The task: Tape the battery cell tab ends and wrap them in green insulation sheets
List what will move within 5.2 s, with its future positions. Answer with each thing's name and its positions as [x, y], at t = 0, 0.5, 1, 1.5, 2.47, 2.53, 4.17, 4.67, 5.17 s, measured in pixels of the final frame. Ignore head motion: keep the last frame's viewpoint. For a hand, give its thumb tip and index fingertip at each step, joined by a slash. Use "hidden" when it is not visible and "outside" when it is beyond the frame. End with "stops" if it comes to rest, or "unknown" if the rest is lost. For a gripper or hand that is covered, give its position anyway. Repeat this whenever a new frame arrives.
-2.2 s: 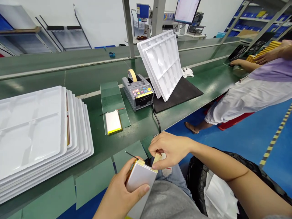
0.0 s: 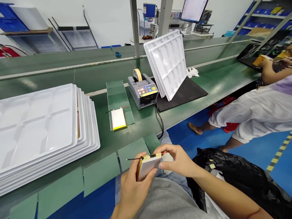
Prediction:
silver battery cell with yellow edges: [150, 166] [170, 175] [161, 160] [161, 161] [141, 173] [138, 174] outside outside outside
green insulation sheet: [152, 142] [152, 142] [152, 142] [154, 141] [147, 161] [146, 162] outside outside outside
small beige tape piece: [158, 155] [165, 155] hidden hidden hidden hidden hidden hidden hidden
left hand: [152, 167]/[144, 154] [167, 165]/[165, 160] [159, 153]/[157, 148] [160, 152]/[159, 150] [143, 174]/[138, 160] [144, 177]/[135, 157] outside outside outside
right hand: [158, 165]/[155, 155] [169, 155]/[165, 156] [164, 140]/[157, 142] [160, 145]/[157, 143] [149, 146]/[156, 149] [145, 149]/[153, 150] unknown

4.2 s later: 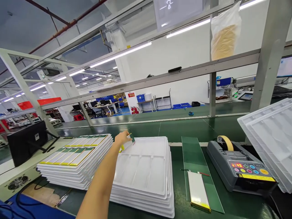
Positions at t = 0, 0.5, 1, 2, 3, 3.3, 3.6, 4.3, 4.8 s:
silver battery cell with yellow edges: [126, 144] [130, 144] [130, 143] [133, 143] stops
silver battery cell with yellow edges: [198, 190] [198, 190] [198, 190] [201, 182] outside outside outside hidden outside
small beige tape piece: hidden hidden hidden [264, 167] outside outside outside outside outside
small beige tape piece: hidden hidden hidden hidden [259, 182] [266, 194] outside outside outside
left hand: [130, 137]/[128, 136] [134, 143]/[129, 141] [139, 142]/[132, 135] [207, 191]/[192, 169] outside outside outside unknown

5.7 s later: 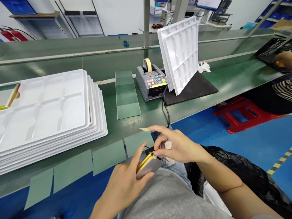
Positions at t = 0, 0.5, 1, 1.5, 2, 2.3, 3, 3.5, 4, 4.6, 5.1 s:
silver battery cell with yellow edges: [149, 165] [150, 166] [151, 164] [142, 176] [142, 177] [141, 174] [143, 162] [144, 163] [146, 168] [157, 164] [161, 158]
small beige tape piece: [145, 130] [150, 123] [146, 122] [161, 148] [162, 153] [159, 151] [154, 149] [154, 151] [157, 156] [163, 146] [159, 143]
small beige tape piece: [154, 155] [155, 153] [153, 153] [143, 148] [146, 151] [145, 150] [144, 154] [144, 157] [147, 165] [152, 146] hidden
left hand: [150, 171]/[145, 145] [153, 170]/[152, 151] [154, 170]/[153, 151] [148, 168]/[145, 152] [149, 171]/[148, 156] [147, 169]/[146, 153] [144, 166]/[140, 153] [143, 166]/[140, 155] [144, 170]/[144, 158] [159, 159]/[152, 149] [161, 152]/[158, 147]
right hand: [155, 155]/[146, 131] [156, 150]/[151, 127] [153, 155]/[147, 128] [159, 150]/[167, 145] [159, 161]/[166, 151] [157, 159]/[160, 149] [155, 152]/[156, 151] [156, 151]/[158, 151] [155, 160]/[158, 146] [164, 149]/[162, 149] [164, 143]/[158, 145]

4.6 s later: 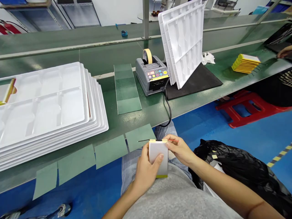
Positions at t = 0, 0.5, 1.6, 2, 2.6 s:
silver battery cell with yellow edges: [158, 158] [162, 152] [154, 152] [155, 153] [154, 162]
green insulation sheet: [140, 136] [140, 136] [140, 136] [140, 136] [157, 140]
left hand: [160, 154]/[153, 143] [162, 146]/[159, 142] [152, 144]/[150, 143] [150, 141]/[151, 141] [156, 151]/[153, 142]
right hand: [165, 143]/[164, 143] [165, 137]/[160, 139] [153, 137]/[150, 137] [153, 136]/[150, 137] [173, 136]/[170, 126]

